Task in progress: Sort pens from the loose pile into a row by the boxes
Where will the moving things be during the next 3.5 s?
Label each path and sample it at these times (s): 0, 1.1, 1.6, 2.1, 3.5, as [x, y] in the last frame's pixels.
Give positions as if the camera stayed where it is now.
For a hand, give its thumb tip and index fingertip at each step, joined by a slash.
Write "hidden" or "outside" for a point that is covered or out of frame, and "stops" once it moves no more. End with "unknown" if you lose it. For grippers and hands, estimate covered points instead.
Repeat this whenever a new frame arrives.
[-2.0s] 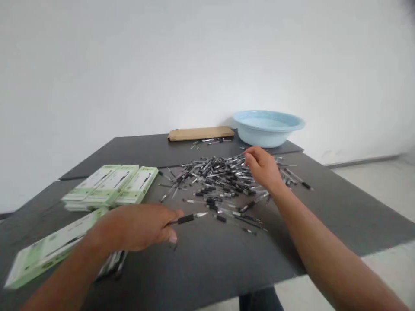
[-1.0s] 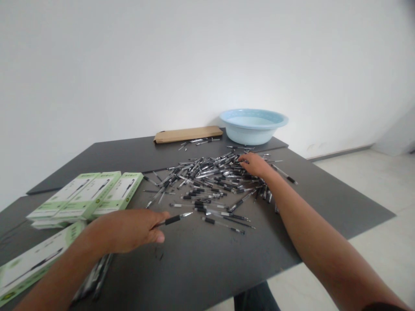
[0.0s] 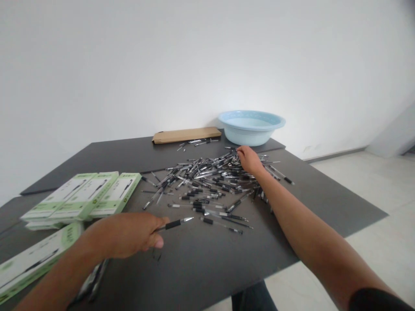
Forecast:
clear pen with black grip: hidden [164, 214] [165, 214] [166, 218] [162, 224]
clear pen cap with black clip: hidden [190, 196] [186, 204] [183, 211] [183, 216]
right hand: [238, 153]/[235, 154] [191, 199]/[193, 194] [190, 205]/[190, 201] [187, 214]/[184, 213] [180, 221]/[181, 218]

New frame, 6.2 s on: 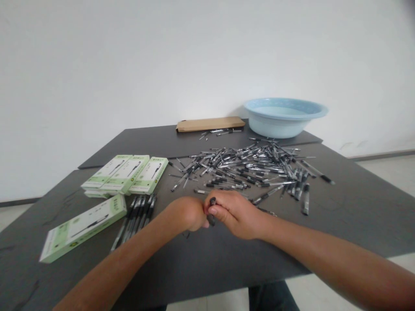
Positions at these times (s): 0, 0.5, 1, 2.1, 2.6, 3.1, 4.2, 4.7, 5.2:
clear pen with black grip: [211, 216] [211, 215] [228, 189] [240, 185] [241, 185] [243, 187] [244, 188] [244, 184] [240, 183]
clear pen cap with black clip: [213, 202] [212, 200] [228, 171] [246, 168] [247, 166] [248, 169] [248, 169] [249, 166] hidden
right hand: [210, 210]/[210, 216] [210, 212]/[209, 218] [233, 168]/[225, 187] [243, 154]/[238, 174] [245, 152]/[235, 171] [243, 155]/[240, 176] [244, 154]/[240, 176] [245, 153]/[239, 170] [253, 148]/[233, 162]

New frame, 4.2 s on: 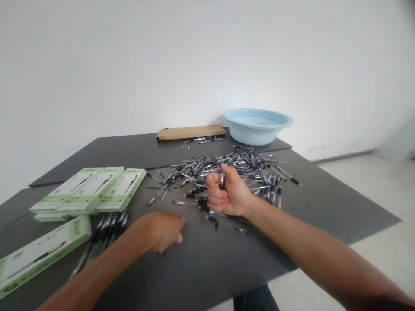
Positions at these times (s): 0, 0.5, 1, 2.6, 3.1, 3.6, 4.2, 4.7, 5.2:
clear pen with black grip: [220, 198] [220, 194] [217, 193] [204, 200] [202, 202] [201, 202] [199, 206] [203, 175] [175, 209]
right hand: [219, 164]/[216, 186] [221, 163]/[215, 181] [229, 158]/[210, 173] [203, 190]/[195, 193] [202, 192]/[194, 199] [196, 202]/[190, 201] [192, 191]/[186, 180] [202, 170]/[204, 170] [175, 216]/[175, 204]

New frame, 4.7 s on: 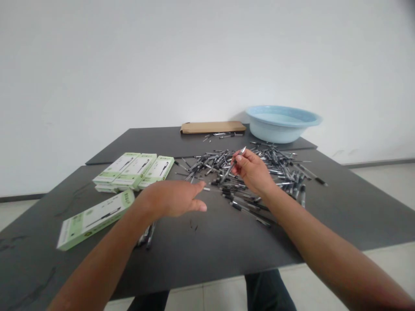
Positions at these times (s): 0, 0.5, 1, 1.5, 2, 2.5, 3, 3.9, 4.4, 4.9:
clear pen with black grip: [234, 162] [210, 189] [197, 193] [200, 196] [203, 199] [206, 202] [204, 199] [202, 195] [205, 197] [207, 196]
clear pen cap with black clip: hidden hidden hidden hidden hidden hidden [231, 160] [230, 187] [220, 193] [221, 194]
left hand: [202, 207]/[203, 184] [212, 201]/[210, 194] [203, 204]/[204, 181] [203, 206]/[205, 185] unknown
right hand: [235, 157]/[235, 158] [216, 191]/[212, 184] [246, 165]/[245, 167] [238, 182]/[237, 183] [238, 180]/[236, 181] [222, 176]/[221, 172] [232, 169]/[227, 164] [228, 193]/[223, 189] [219, 198]/[216, 191] [219, 204]/[212, 179]

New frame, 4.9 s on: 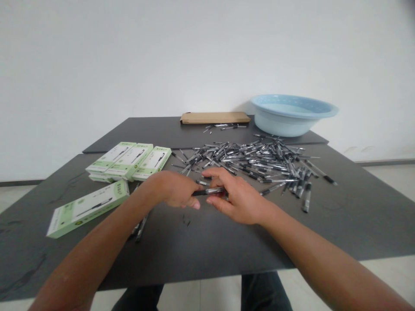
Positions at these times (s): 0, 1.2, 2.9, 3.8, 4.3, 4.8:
clear pen with black grip: [198, 193] [210, 176] hidden hidden hidden hidden
clear pen cap with black clip: [215, 191] [223, 168] hidden hidden hidden hidden
clear pen barrel with black grip: hidden hidden hidden hidden [212, 166] [198, 183]
left hand: [198, 207]/[200, 195] [209, 191]/[209, 177] [184, 191]/[186, 164] [196, 195]/[196, 173] [191, 188]/[191, 164] [195, 203]/[195, 190]
right hand: [210, 202]/[204, 174] [205, 179]/[206, 180] unknown

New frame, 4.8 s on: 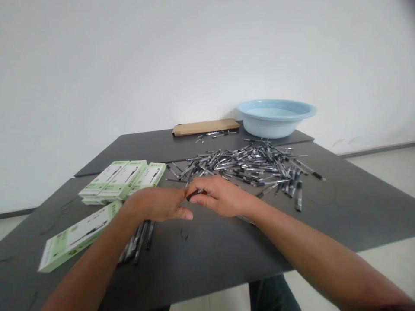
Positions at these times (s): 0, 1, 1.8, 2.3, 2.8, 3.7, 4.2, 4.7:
clear pen barrel with black grip: [192, 195] [182, 190] [184, 189] [187, 192] [187, 192] [185, 193] [188, 196] [187, 197]
thin black ink refill: hidden hidden [212, 164] [211, 171] [217, 177] [211, 182] [206, 187] [194, 195]
left hand: [191, 216]/[190, 202] [180, 209]/[188, 181] [182, 206]/[187, 180] [185, 210]/[191, 186] [184, 210]/[191, 190] [181, 210]/[187, 189] [184, 212]/[190, 194] [182, 212]/[187, 197]

